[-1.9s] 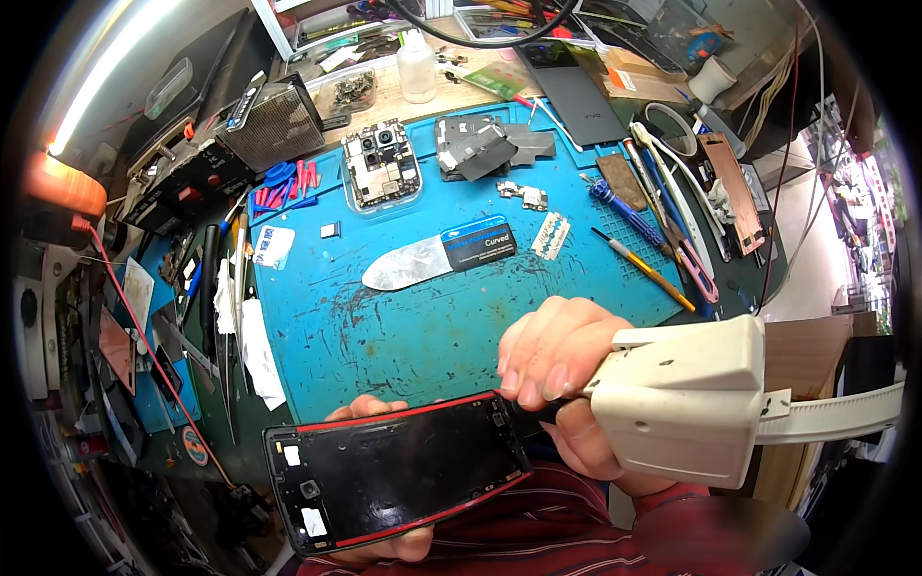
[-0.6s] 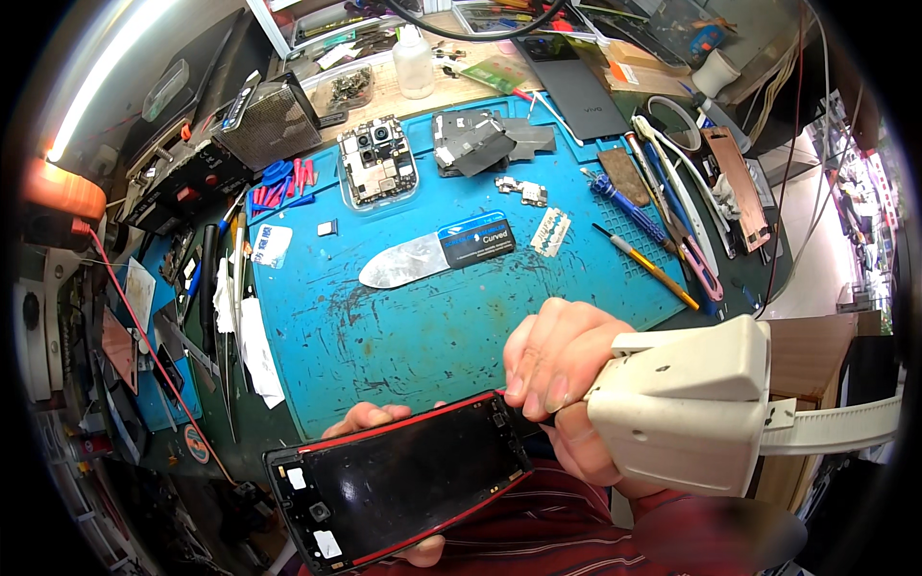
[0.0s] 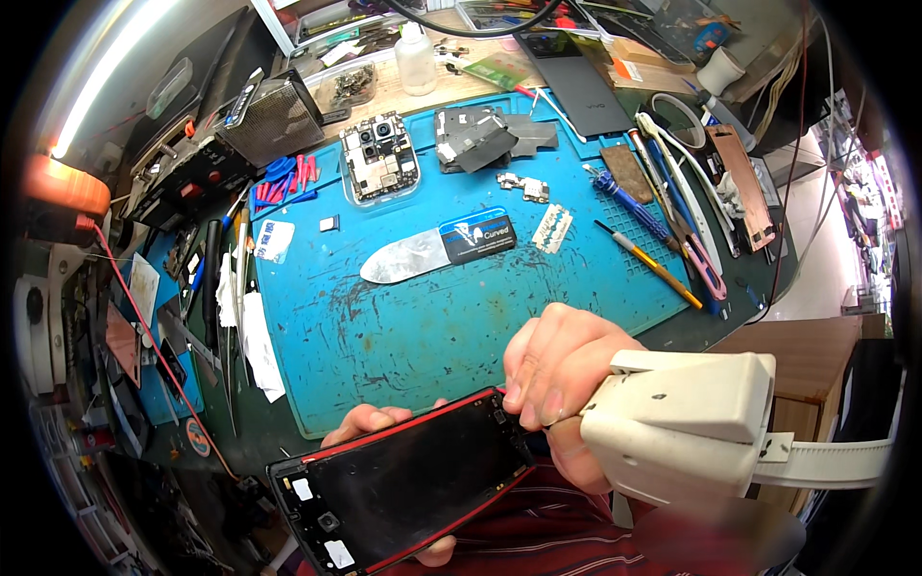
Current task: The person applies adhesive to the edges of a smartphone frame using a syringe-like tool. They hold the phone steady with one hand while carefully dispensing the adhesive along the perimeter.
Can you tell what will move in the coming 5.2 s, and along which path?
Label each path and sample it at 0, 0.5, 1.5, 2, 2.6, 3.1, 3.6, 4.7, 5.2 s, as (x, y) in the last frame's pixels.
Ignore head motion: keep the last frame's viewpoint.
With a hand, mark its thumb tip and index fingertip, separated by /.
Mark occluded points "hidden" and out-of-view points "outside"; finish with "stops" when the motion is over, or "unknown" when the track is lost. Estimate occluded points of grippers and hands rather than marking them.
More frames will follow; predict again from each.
red-edged black smartphone frame: (405, 482) (414, 491) (418, 492) (419, 494) (416, 495) (418, 496) (416, 494) (421, 499) (422, 468)
cream adhesive dispenser gun: (681, 428) (686, 431) (693, 433) (693, 436) (691, 442) (693, 447) (693, 448) (784, 407) (806, 292)
black adhesive syringe with pink tip: hidden hidden hidden hidden hidden hidden hidden (645, 397) (731, 375)
left hand: (434, 553)/(337, 410) (463, 569)/(324, 425) outside/(343, 443) (480, 572)/(332, 432) outside/(357, 422) outside/(346, 414) (495, 561)/(339, 435) (483, 567)/(368, 425) (434, 530)/(322, 425)
right hand: (531, 416)/(554, 417) (525, 420)/(558, 425) (550, 453)/(550, 421) (532, 472)/(557, 425) (526, 472)/(555, 431) (543, 467)/(559, 436) (544, 466)/(560, 438) (703, 417)/(742, 270) (766, 357)/(769, 229)

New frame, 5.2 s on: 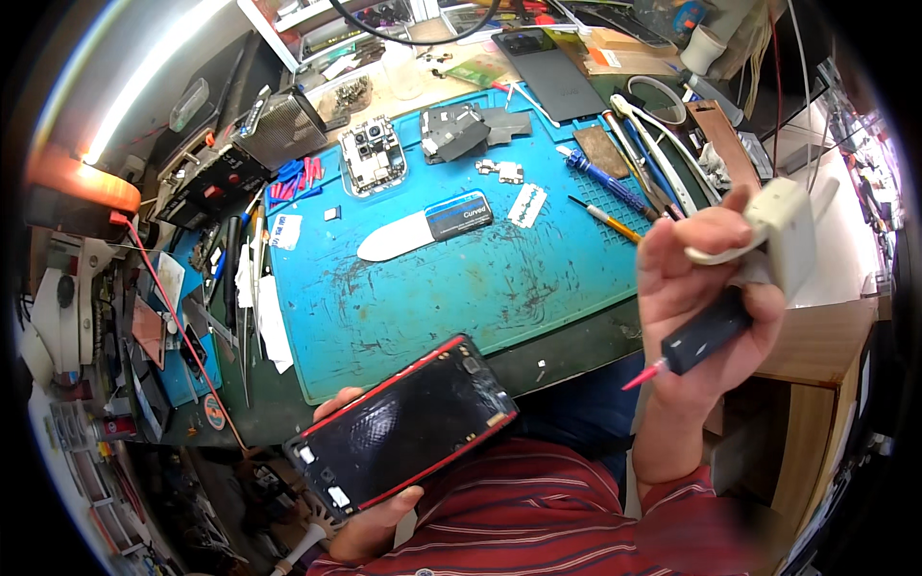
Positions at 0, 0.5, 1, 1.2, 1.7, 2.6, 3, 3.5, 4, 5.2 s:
red-edged black smartphone frame: (403, 425) (416, 364) (408, 350) (412, 351) (418, 347) stops
cream adhesive dispenser gun: (779, 239) (756, 264) (769, 255) (768, 214) (842, 238) (722, 426) (722, 459) (731, 416) (764, 407) (607, 467)
black adhesive syringe with pink tip: (706, 333) (632, 303) (647, 295) (646, 278) (751, 309) hidden hidden hidden hidden (848, 268)
left hand: (417, 492)/(323, 392) (427, 436)/(347, 326) (382, 464)/(356, 366) (367, 458)/(348, 373) (292, 451)/(308, 433) (669, 476)/(659, 453) (691, 504)/(747, 415) (690, 469)/(704, 389) (719, 463)/(710, 424) (620, 530)/(619, 430)
right hand: (744, 312)/(730, 180) (686, 295)/(647, 175) (700, 282)/(669, 159) (695, 238)/(654, 117) (790, 288)/(772, 169) (753, 409)/(778, 368) (738, 455)/(749, 416) (761, 422)/(777, 375) (784, 407)/(807, 362) (819, 295)/(835, 245)

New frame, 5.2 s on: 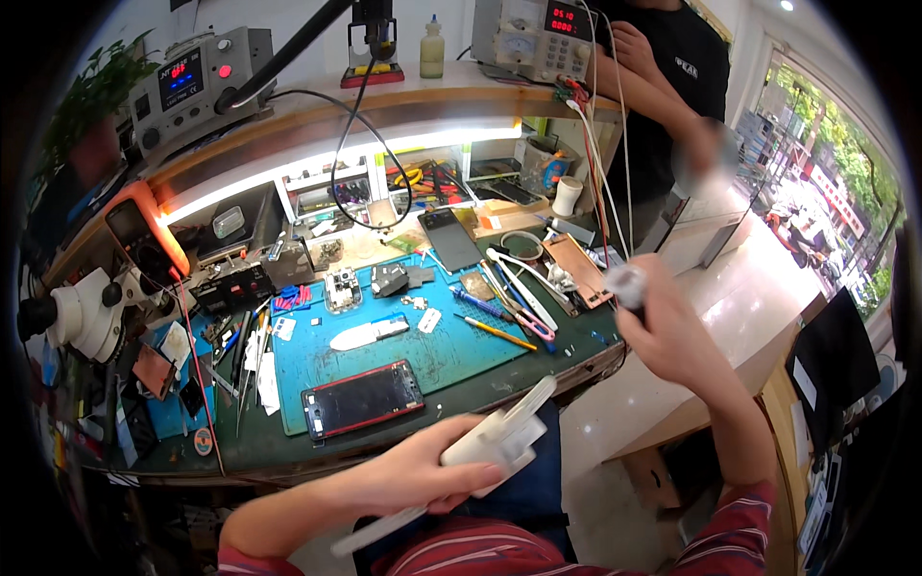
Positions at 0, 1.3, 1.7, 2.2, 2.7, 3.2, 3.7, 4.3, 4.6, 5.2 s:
cream adhesive dispenser gun: (490, 449) (455, 360) (518, 297) (524, 286) stops
black adhesive syringe with pink tip: (628, 287) (500, 234) stops
clear syringe with dark end: hidden (561, 219) (623, 296) (522, 419) (475, 491) (475, 438) (534, 382) (605, 372) (611, 365) (613, 366)
blue needle tip: hidden (545, 198) (622, 234) (492, 363) (434, 496) (376, 421) (303, 284) hidden hidden hidden
left hand: (499, 475)/(500, 435) (441, 397)/(466, 320) (491, 316)/(531, 271) (507, 397)/(518, 373) (426, 496)/(424, 485) (361, 412)/(366, 427) (302, 306)/(305, 292) (428, 209)/(429, 207) (430, 213)/(430, 212) (433, 212)/(434, 214)
right hand: (619, 315)/(620, 280) (566, 233)/(577, 223) (624, 292)/(615, 272) (523, 429)/(508, 387) (484, 502)/(462, 492) (493, 445)/(469, 412) (534, 401)/(529, 361) (599, 391)/(597, 348) (603, 382)/(608, 346) (604, 382)/(608, 347)

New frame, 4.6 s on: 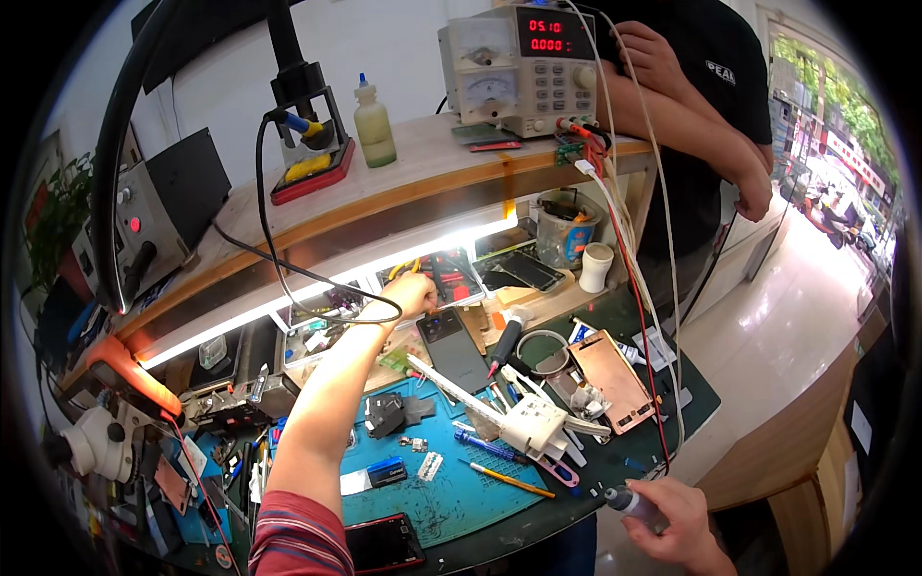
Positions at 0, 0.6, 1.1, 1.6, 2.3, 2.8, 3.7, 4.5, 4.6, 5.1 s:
cream adhesive dispenser gun: (532, 425) (532, 425) (532, 425) (532, 425) (532, 425) (532, 425) (530, 409) (554, 543) (549, 549) (571, 568)
clear syringe with dark end: (635, 505) (638, 504) (650, 497) (546, 549) outside outside (675, 523) (635, 523) (631, 528) (646, 534)
pink needle tip: hidden hidden hidden (487, 517) outside outside (740, 518) (710, 491) (704, 496) (707, 502)
left hand: (431, 307)/(431, 304) (433, 305)/(435, 306) (422, 294)/(423, 282) (463, 506)/(477, 507) outside/(463, 566) outside (512, 437)/(538, 375) outside/(556, 501) outside/(553, 508) outside/(571, 532)
right hand: (625, 522)/(633, 486) (626, 521)/(634, 484) (637, 515)/(648, 478) (536, 562)/(543, 527) outside outside (677, 534)/(697, 501) (632, 539)/(656, 483) (629, 544)/(652, 485) outside/(615, 508)

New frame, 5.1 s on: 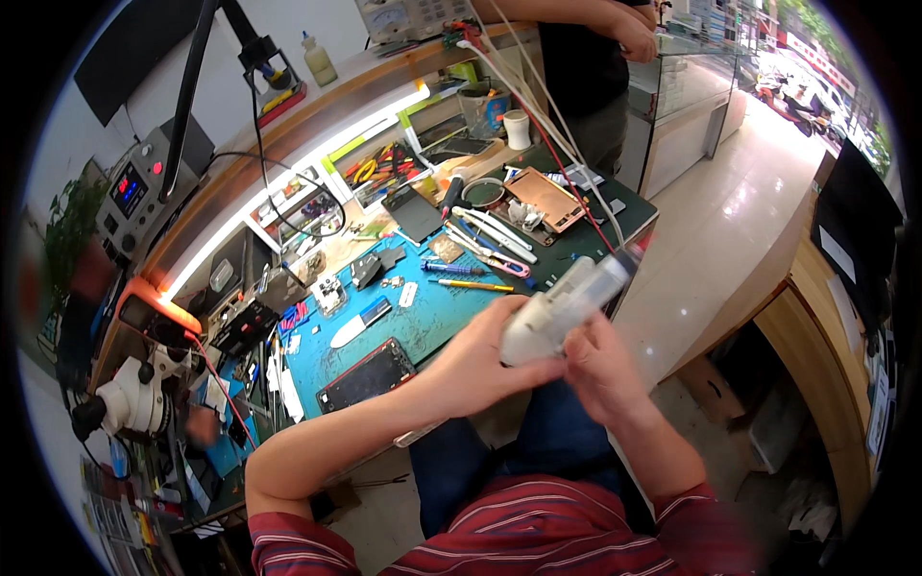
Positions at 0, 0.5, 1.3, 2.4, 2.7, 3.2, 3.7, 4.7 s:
cream adhesive dispenser gun: (534, 331) (675, 347) (582, 400) (397, 490) (372, 506) (356, 518) (347, 544) (339, 554)
clear syringe with dark end: (594, 289) (740, 305) (626, 365) (421, 477) (390, 495) (373, 507) (349, 509) (342, 516)
pink needle tip: (638, 248) (776, 259) (659, 312) (440, 441) (401, 461) (381, 471) (344, 466) (335, 474)
thin small stick: hidden hidden hidden hidden hidden (431, 248) (376, 425) (317, 468)
left hand: (554, 372)/(529, 307) (541, 473)/(544, 448) (552, 465)/(515, 395) (425, 516)/(412, 463) (398, 531)/(388, 483) (382, 540)/(371, 494) (355, 541)/(352, 516) (337, 539)/(351, 527)
right hand: (566, 327)/(563, 281) (741, 335)/(684, 285) (575, 422)/(586, 341) (483, 287)/(479, 278) (453, 247)/(456, 241) (439, 248)/(445, 241) (395, 415)/(383, 414) (335, 464)/(314, 461)

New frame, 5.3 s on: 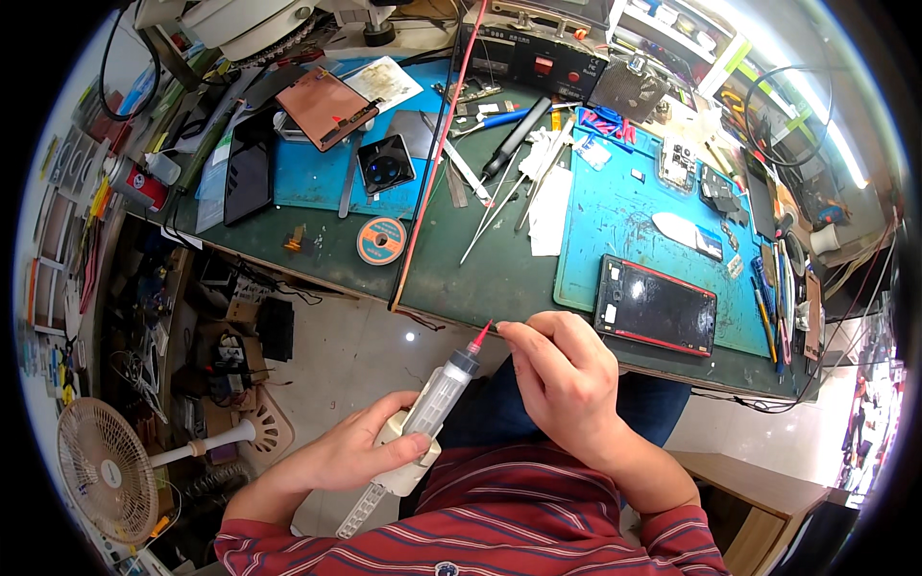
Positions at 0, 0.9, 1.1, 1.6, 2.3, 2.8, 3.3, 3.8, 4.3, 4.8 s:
cream adhesive dispenser gun: (404, 453) (406, 454) (408, 455) (412, 452) (306, 449) (483, 458) (776, 410) (791, 482) (780, 511) (784, 488)
clear syringe with dark end: (440, 397) (441, 397) (442, 397) (444, 391) (288, 376) (527, 447) (817, 320) (800, 430) hidden hidden
pink needle tip: (480, 337) (480, 338) (481, 337) (481, 329) (290, 305) (585, 415) (720, 415) (809, 402) hidden hidden
right hand: (526, 348)/(514, 327) (526, 355)/(509, 324) (526, 359)/(510, 323) (526, 356)/(510, 321) (476, 412)/(462, 403) (807, 323)/(811, 315) (803, 444)/(833, 427) (753, 505)/(815, 479) (772, 524)/(798, 481) (767, 467)/(824, 447)

